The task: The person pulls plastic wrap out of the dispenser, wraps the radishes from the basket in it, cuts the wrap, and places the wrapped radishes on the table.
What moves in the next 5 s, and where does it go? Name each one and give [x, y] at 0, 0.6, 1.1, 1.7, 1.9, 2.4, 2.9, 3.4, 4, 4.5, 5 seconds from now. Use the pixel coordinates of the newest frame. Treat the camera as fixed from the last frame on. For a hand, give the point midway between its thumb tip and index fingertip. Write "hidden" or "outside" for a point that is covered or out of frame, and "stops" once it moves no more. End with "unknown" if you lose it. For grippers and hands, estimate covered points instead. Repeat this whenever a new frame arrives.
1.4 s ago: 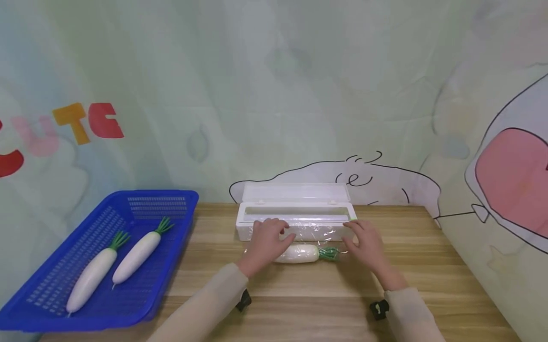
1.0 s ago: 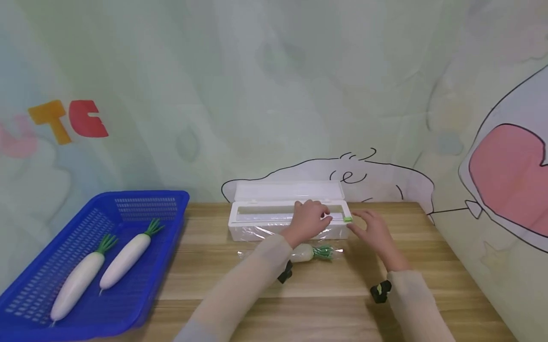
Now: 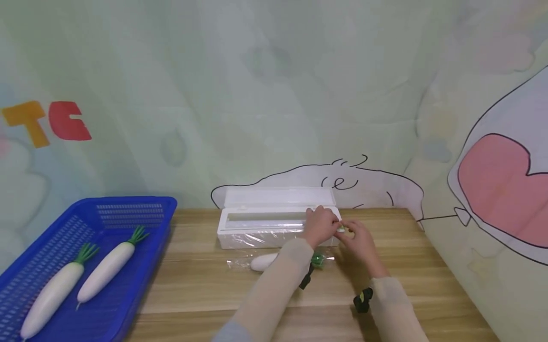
white radish with green leaves: [269, 262] [269, 262] [269, 262] [269, 262] [269, 262] [269, 262] [269, 262] [269, 262] [269, 262] [269, 262] [273, 291]
clear plastic wrap sheet: [265, 249] [265, 249] [265, 249] [265, 249] [265, 249] [265, 249] [269, 263] [266, 263] [265, 267] [264, 277] [266, 297]
left hand: [329, 224] [327, 227] [317, 227] [250, 227] [227, 227] [215, 227] [224, 228] [226, 231] [225, 231] [222, 242] [223, 269]
right hand: [325, 226] [327, 228] [327, 228] [327, 228] [327, 228] [326, 228] [324, 229] [323, 235] [325, 239] [327, 246] [329, 267]

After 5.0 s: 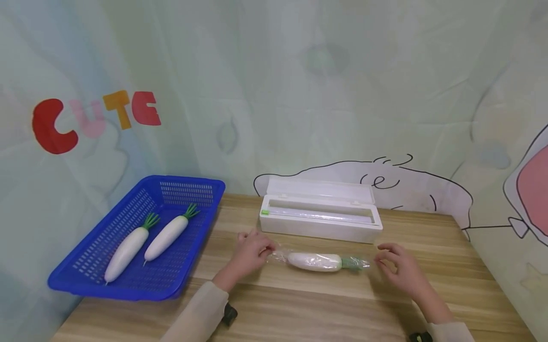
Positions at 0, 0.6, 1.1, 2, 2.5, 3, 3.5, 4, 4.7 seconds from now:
white radish with green leaves: [321, 262] [321, 265] [322, 266] [322, 266] [323, 267] [321, 269] [335, 271] [343, 286] [366, 279]
clear plastic wrap sheet: [321, 261] [323, 268] [322, 268] [324, 268] [323, 269] [324, 271] [337, 273] [344, 287] [369, 279]
left hand: [263, 249] [260, 271] [261, 267] [274, 254] [272, 259] [270, 261] [279, 278] [291, 300] [309, 280]
right hand: [364, 260] [364, 280] [358, 276] [356, 256] [351, 267] [353, 265] [364, 250] [365, 249] [386, 267]

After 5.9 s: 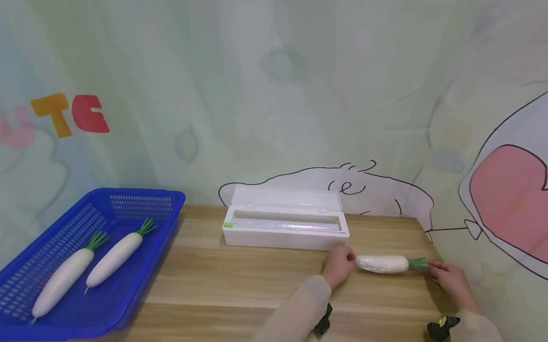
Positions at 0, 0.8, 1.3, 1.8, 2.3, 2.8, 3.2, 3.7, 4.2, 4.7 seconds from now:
white radish with green leaves: [388, 264] [363, 264] stops
clear plastic wrap sheet: [388, 264] [361, 263] stops
left hand: [342, 260] [291, 222] [234, 211] [234, 222] [234, 219] [237, 210] [237, 208] stops
right hand: [417, 263] [414, 225] [344, 206] [320, 228] [322, 225] [326, 217] [326, 215] [327, 213] stops

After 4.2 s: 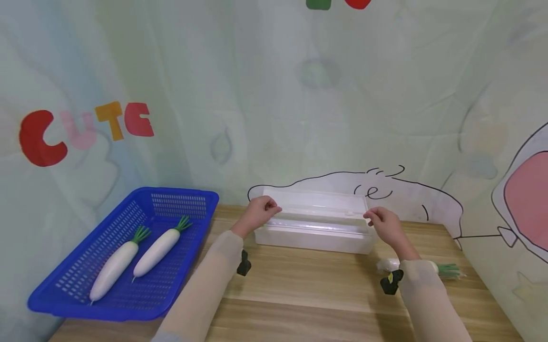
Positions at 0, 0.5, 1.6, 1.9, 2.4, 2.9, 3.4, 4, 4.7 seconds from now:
clear plastic wrap sheet: [321, 219] [321, 218] [321, 214] [321, 212] [320, 211] [321, 210] [322, 208] [323, 206] [325, 203]
left hand: [268, 208] [267, 205] [266, 199] [266, 198] [266, 195] [266, 191] [266, 186] [266, 182] [267, 177]
right hand: [355, 213] [355, 213] [356, 208] [357, 207] [358, 203] [359, 200] [361, 196] [363, 191] [366, 186]

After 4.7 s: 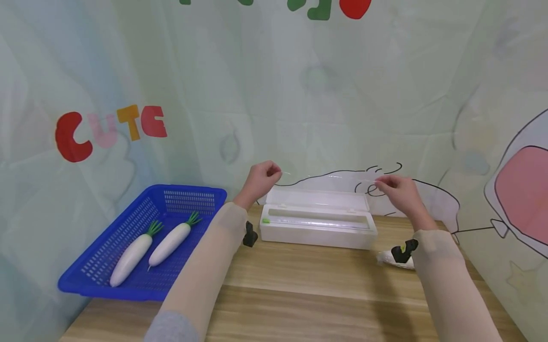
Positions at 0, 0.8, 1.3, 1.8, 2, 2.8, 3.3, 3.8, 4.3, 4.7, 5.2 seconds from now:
clear plastic wrap sheet: [325, 198] [327, 195] [327, 195] [329, 205] [330, 216] [324, 259] [321, 263] [318, 265] stops
left hand: [272, 173] [271, 169] [271, 169] [269, 191] [267, 209] [257, 285] [259, 298] [260, 297] [261, 290] [257, 299] [251, 284]
right hand: [364, 181] [367, 177] [370, 176] [378, 199] [381, 221] [374, 295] [364, 304] [356, 307] [361, 296] [361, 306] [360, 311]

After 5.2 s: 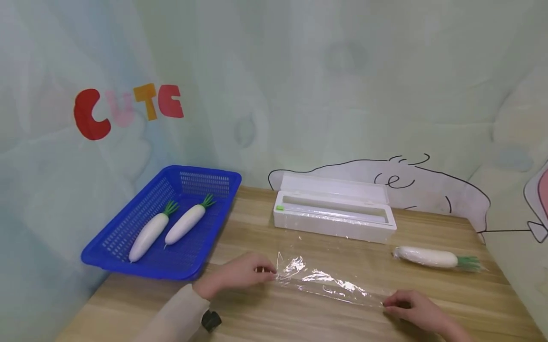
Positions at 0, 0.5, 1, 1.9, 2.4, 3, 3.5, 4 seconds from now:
white radish with green leaves: [187, 222] [187, 222] [188, 223] [184, 212] [208, 182] [300, 216] [330, 260] [340, 276]
left hand: [264, 271] [207, 186] [187, 202] [182, 202] [205, 176] [284, 216] [320, 258] [330, 274]

